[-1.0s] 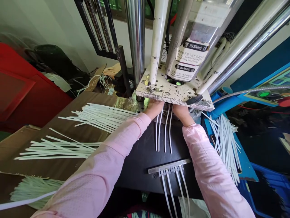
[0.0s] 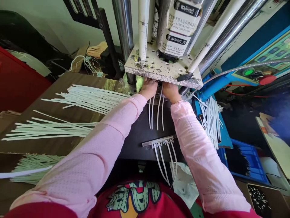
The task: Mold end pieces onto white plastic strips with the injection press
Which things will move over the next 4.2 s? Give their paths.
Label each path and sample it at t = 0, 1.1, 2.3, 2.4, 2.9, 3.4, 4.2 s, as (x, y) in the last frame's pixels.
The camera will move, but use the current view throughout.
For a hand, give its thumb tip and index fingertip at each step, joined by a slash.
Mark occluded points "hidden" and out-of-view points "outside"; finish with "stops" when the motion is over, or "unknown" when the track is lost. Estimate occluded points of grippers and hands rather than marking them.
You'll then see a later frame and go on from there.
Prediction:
metal holder bar: (159, 140) (159, 140) (150, 145) (144, 143) (147, 152) (150, 138) (149, 135)
bunch of four white plastic strips: (166, 162) (166, 162) (155, 162) (147, 161) (146, 164) (154, 157) (52, 158)
white molded plastic runner: (162, 144) (162, 144) (199, 151) (216, 165) hidden hidden hidden
left hand: (153, 86)/(157, 82) (112, 152)/(129, 136) (131, 143)/(134, 141) (123, 140)/(127, 138) (130, 143)/(135, 140) (140, 161)/(140, 172) unknown
right hand: (166, 87)/(163, 83) (186, 157)/(186, 142) (204, 148)/(190, 142) (220, 155)/(206, 156) (187, 167)/(184, 157) (153, 146)/(160, 146) (150, 141)/(153, 135)

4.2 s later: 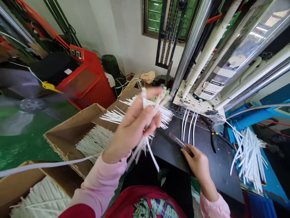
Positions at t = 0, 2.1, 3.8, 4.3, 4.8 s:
white plastic strip: hidden (169, 160) (167, 171) stops
white plastic strip: hidden hidden (191, 118) (205, 149) (227, 195)
left hand: (152, 106)/(162, 98) (170, 130)/(183, 131) (163, 128)/(165, 129) (167, 122)/(169, 125) unknown
right hand: (183, 149)/(184, 146) (188, 154)/(186, 154) (213, 127)/(211, 126) unknown

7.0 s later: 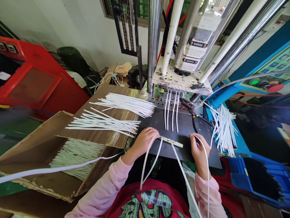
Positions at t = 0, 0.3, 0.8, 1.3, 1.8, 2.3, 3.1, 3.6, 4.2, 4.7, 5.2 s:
metal holder bar: (168, 140) (166, 139) (166, 139) (167, 140) (167, 138) (167, 138) (169, 142) (170, 137) (162, 125) (169, 121) (172, 114)
metal holder bar: hidden hidden hidden hidden hidden hidden hidden hidden (178, 127) (179, 136) (179, 136)
bunch of four white plastic strips: (171, 110) (171, 110) (171, 110) (171, 110) (171, 110) (171, 110) (171, 110) (172, 114) (189, 157) (181, 160) (181, 160)
white molded plastic runner: hidden hidden hidden hidden hidden hidden hidden hidden (181, 129) (180, 139) (180, 139)
white plastic strip: (154, 163) (154, 163) (154, 162) (154, 162) (152, 158) (155, 158) (159, 154) (160, 146) (153, 149) (157, 143) (162, 138)
white plastic strip: (185, 177) (186, 176) (185, 176) (186, 176) (186, 172) (185, 169) (181, 155) (173, 144) (155, 146) (173, 146) (175, 141)
white plastic strip: (208, 170) (194, 169) (195, 170) (197, 171) (193, 171) (193, 169) (185, 155) (178, 144) (144, 146) (174, 142) (178, 142)
white plastic strip: (145, 159) (145, 161) (146, 160) (150, 162) (151, 165) (152, 160) (156, 154) (155, 145) (141, 149) (150, 140) (156, 134)
left hand: (158, 136)/(160, 137) (157, 135)/(159, 137) (157, 134)/(159, 136) (158, 136)/(160, 137) (158, 133)/(160, 135) (159, 133)/(160, 135) (158, 140)/(160, 139) (154, 137)/(159, 135) (149, 128)/(151, 126) (155, 123)/(159, 119) (162, 113)/(165, 109)
right hand: (191, 137)/(190, 136) (177, 141)/(175, 142) (177, 142)/(175, 142) (177, 142)/(176, 143) (176, 139)/(174, 141) (176, 138)/(173, 140) (186, 96)/(186, 96) (178, 92)/(180, 88) (195, 118)/(194, 123) (201, 122)/(197, 124) (189, 117)/(183, 113)

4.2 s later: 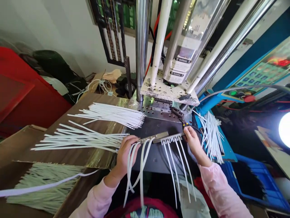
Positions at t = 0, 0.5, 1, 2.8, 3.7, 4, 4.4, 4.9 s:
metal holder bar: (152, 137) (159, 134) (163, 126) hidden hidden hidden hidden hidden
metal holder bar: (169, 137) (170, 148) stops
bunch of four white plastic strips: (180, 170) (173, 174) stops
white molded plastic runner: (171, 140) (171, 151) stops
white plastic strip: (142, 167) (147, 160) (154, 154) (159, 123) (159, 126) (159, 127) (160, 124) (160, 124)
white plastic strip: (144, 163) (163, 163) (166, 157) (163, 123) stops
white plastic strip: (132, 165) (165, 158) (171, 157) (165, 122) (167, 126) stops
white plastic strip: (128, 168) (139, 158) (146, 151) (154, 126) (154, 128) (154, 129) (156, 123) (156, 123)
left hand: (137, 142)/(140, 140) (144, 138)/(148, 133) (151, 126)/(155, 122) (157, 104)/(160, 104) (160, 103)/(161, 101) (161, 103)/(161, 101) (155, 108)/(160, 98) (133, 165)/(136, 143)
right hand: (185, 127)/(184, 132) (190, 133)/(186, 134) (178, 129)/(172, 125) (171, 106)/(167, 103) unknown

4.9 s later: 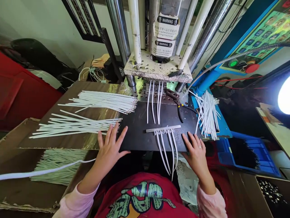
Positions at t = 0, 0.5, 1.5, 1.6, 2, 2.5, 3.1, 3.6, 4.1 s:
metal holder bar: (163, 128) (163, 128) (163, 128) (163, 128) (154, 132) (155, 131) (150, 127) stops
bunch of four white plastic strips: (168, 153) (168, 153) (168, 153) (168, 153) (166, 161) (150, 150) (161, 147) (157, 148) (159, 153)
white molded plastic runner: (164, 131) (164, 131) (164, 131) (164, 131) (182, 135) (207, 141) hidden hidden hidden
left hand: (128, 146)/(127, 126) (118, 145)/(130, 129) (138, 143)/(141, 130) (142, 139)/(145, 129) (148, 134)/(151, 132) (138, 125)/(140, 126) (138, 123)/(139, 126) (138, 126)/(140, 125) (139, 127)/(140, 126)
right hand: (184, 150)/(184, 136) (186, 148)/(184, 134) (189, 152)/(185, 137) (187, 149)/(184, 136) (153, 136)/(156, 135) (209, 127)/(207, 133) (180, 132)/(179, 135) (162, 133)/(166, 140) (162, 136)/(167, 145)

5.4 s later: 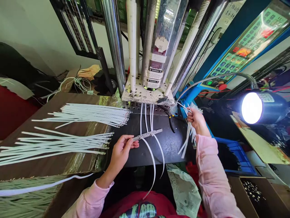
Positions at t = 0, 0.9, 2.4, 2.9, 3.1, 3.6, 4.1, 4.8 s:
metal holder bar: (147, 134) (141, 140) (135, 150) stops
bunch of four white plastic strips: (155, 159) (137, 172) hidden hidden hidden hidden hidden hidden
white plastic strip: hidden hidden hidden hidden (117, 115) (92, 82) (93, 180) (85, 183)
white plastic strip: hidden hidden hidden hidden hidden hidden (118, 107) (148, 107)
left hand: (134, 138)/(133, 137) (130, 140)/(128, 132) (84, 119)/(91, 118) (113, 108)/(117, 109) (122, 107)/(124, 109) (93, 90)/(98, 88) (71, 128)/(72, 126) (123, 139)/(126, 140)
right hand: (191, 104)/(188, 110) (145, 144)/(152, 147) (142, 152)/(141, 148) (134, 134)/(131, 134) (133, 128)/(131, 129) (136, 109)/(134, 110) (129, 109)/(128, 109) (174, 109)/(174, 108)

